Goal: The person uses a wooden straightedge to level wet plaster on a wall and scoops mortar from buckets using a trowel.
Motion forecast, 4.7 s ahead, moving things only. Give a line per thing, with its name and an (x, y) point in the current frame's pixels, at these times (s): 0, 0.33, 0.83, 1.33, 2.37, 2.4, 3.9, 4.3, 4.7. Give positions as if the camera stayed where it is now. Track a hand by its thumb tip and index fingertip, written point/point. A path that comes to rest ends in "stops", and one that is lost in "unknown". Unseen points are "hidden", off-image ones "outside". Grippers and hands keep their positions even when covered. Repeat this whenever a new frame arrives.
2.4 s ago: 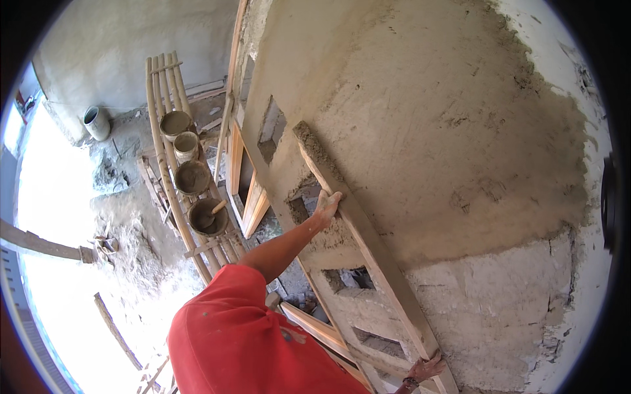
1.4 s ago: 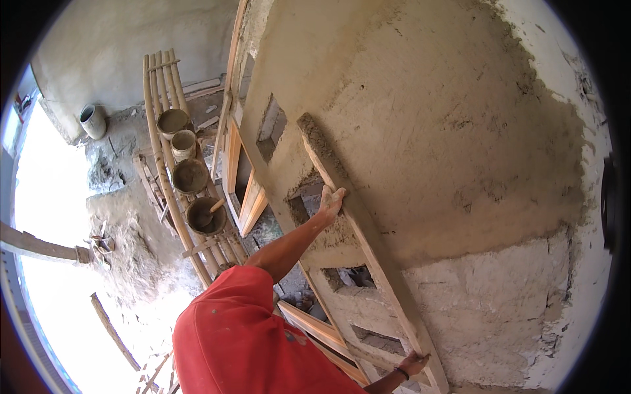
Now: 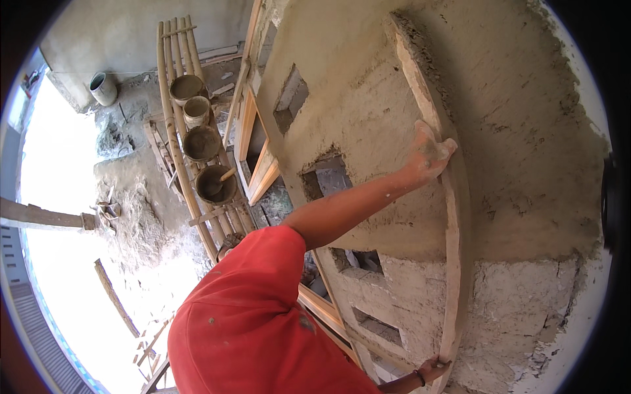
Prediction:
long wooden straightedge: (457, 217) (379, 246) (380, 238) (430, 232) (313, 270) (312, 269) (187, 6) (129, 94) (150, 126)
left hand: (442, 143)/(425, 137) (353, 180)/(349, 180) (355, 172)/(352, 172) (417, 160)/(409, 154) (249, 180)/(253, 184) (246, 179)/(250, 183) (224, 127)/(200, 113) (188, 120)/(179, 112) (175, 127)/(169, 121)
right hand: (450, 361)/(448, 357) (425, 358)/(424, 352) (419, 352)/(419, 346) (438, 364)/(437, 357) outside/(455, 381) outside/(455, 380) (194, 100)/(227, 72) (254, 241)/(260, 234) (252, 227)/(256, 229)

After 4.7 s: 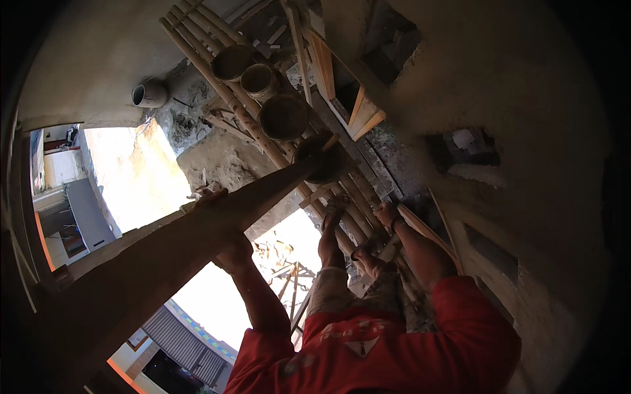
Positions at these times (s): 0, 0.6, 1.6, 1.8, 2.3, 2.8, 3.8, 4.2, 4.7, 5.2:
long wooden straightedge: (192, 241) (238, 229) (226, 238) (228, 235) (236, 229) (225, 237) (236, 238) (241, 242) (207, 207) (202, 200)
wooden-handled trowel: (324, 149) (319, 148) (314, 186) (304, 240) hidden hidden (304, 180) (311, 174) (319, 167) (327, 160)
left hand: (227, 221)/(213, 202) (194, 266)/(173, 243) (215, 269)/(187, 253) (220, 278)/(188, 257) (211, 292)/(178, 261) (193, 308)/(157, 273) (199, 337)/(198, 294) (174, 291)/(153, 248) (158, 240)/(142, 211) (177, 198)/(156, 189)
right hand: (371, 212)/(376, 212) (327, 147)/(324, 138) (349, 209)/(342, 196) (350, 237)/(335, 221) (330, 183)/(326, 174) (341, 182)/(337, 173) (326, 176)/(324, 173) (325, 166)/(327, 160) (347, 192)/(340, 177) (354, 186)/(347, 175)

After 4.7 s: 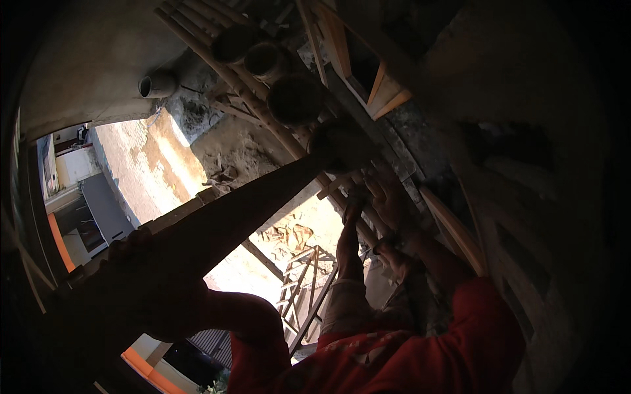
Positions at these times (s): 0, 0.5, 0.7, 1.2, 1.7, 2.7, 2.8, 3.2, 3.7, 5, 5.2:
long wooden straightedge: (192, 236) (174, 242) (168, 231) (205, 238) (195, 243) (227, 258) (235, 264) (287, 322) (361, 287) (451, 213) (449, 204)
wooden-handled trowel: (346, 154) (356, 146) (349, 156) (329, 181) (321, 174) hidden hidden hidden hidden hidden hidden
left hand: (130, 294)/(110, 248) (136, 248)/(111, 232) (128, 238)/(123, 209) (121, 278)/(121, 245) (128, 282)/(114, 272) (151, 380)/(102, 336) (162, 388)/(110, 344) outside (414, 336)/(411, 282) (423, 159)/(423, 157) (426, 151)/(424, 147)
right hand: (380, 190)/(373, 172) (386, 180)/(379, 167) (402, 208)/(393, 195) (358, 186)/(353, 172) (338, 179)/(337, 174) (348, 178)/(349, 169) (342, 174)/(344, 159) (331, 286)/(337, 246) (408, 264)/(426, 230) (479, 277)/(488, 277) (476, 275)/(480, 268)

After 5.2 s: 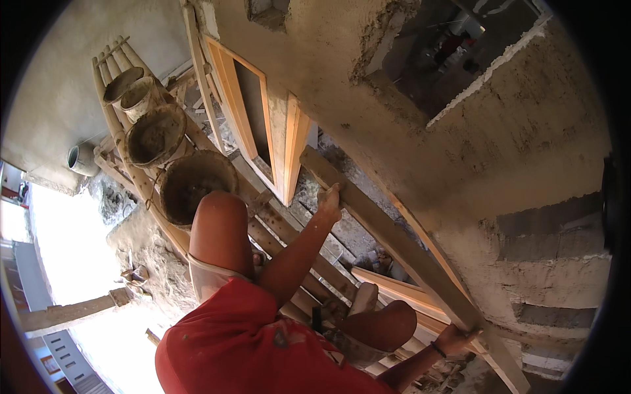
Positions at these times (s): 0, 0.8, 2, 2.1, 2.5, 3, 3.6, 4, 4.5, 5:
long wooden straightedge: (399, 248) (402, 218) (405, 188) (411, 184) (404, 223) (403, 217) (415, 183) (413, 223) (387, 259) (381, 241)
left hand: (343, 183)/(340, 181) (357, 168)/(349, 165) (354, 129)/(350, 128) (359, 119)/(354, 120) (363, 164)/(362, 161) (362, 164)/(358, 159) (366, 117)/(359, 117) (364, 165)/(355, 162) (337, 192)/(323, 190) (352, 126)/(355, 125)
right hand: (482, 331)/(481, 320) (450, 279)/(448, 267) (461, 265)/(457, 253) (465, 265)/(462, 253) (453, 287)/(450, 276) (452, 277)/(450, 266) (469, 267)/(466, 255) (467, 298)/(468, 285) (453, 317)/(450, 307) (440, 319)/(439, 309)

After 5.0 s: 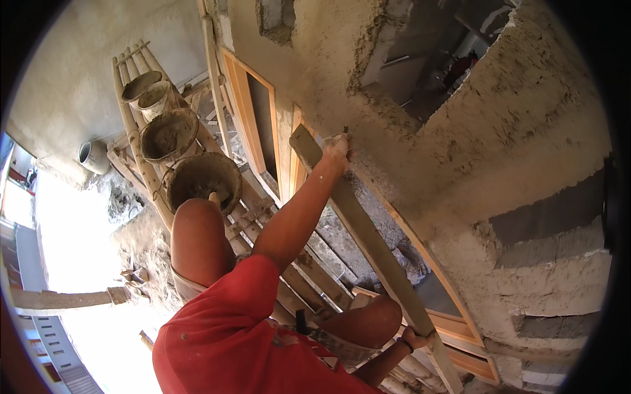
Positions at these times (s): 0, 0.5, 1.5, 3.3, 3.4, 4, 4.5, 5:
long wooden straightedge: (375, 251) (360, 271) (350, 271) (392, 250) (392, 238) (395, 218) (389, 201) (402, 205)
left hand: (343, 135)/(347, 134) (342, 129)/(344, 129) (340, 123)/(341, 127) (347, 206)/(342, 201) (347, 191)/(343, 186) (344, 163)/(339, 162) (332, 146)/(330, 145) (352, 149)/(344, 144)
right hand: (435, 331)/(433, 321) (436, 336)/(435, 325) (431, 337)/(429, 328) (454, 314)/(452, 304) (452, 305)/(449, 296) (450, 279)/(448, 271) (451, 272)/(450, 261) (458, 280)/(457, 267)

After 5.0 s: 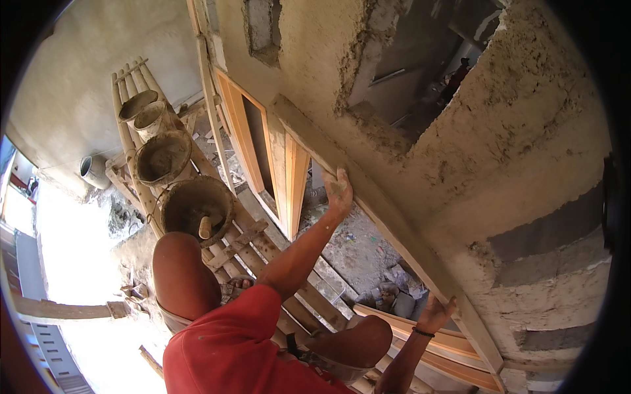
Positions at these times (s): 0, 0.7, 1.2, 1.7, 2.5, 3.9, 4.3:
long wooden straightedge: (396, 227) (403, 257) (399, 213) (391, 234) (412, 242) (503, 149) (497, 166)
left hand: (344, 172)/(337, 166) (359, 210)/(355, 207) (342, 148)/(336, 152) (333, 168)/(331, 168) (361, 186)/(357, 186) (460, 47)/(433, 49) (458, 72)/(436, 68)
right hand: (456, 300)/(455, 287) (452, 319)/(451, 308) (465, 298)/(463, 285) (457, 315)/(456, 301) (468, 314)/(467, 303) (538, 307)/(536, 288) (532, 308)/(529, 291)

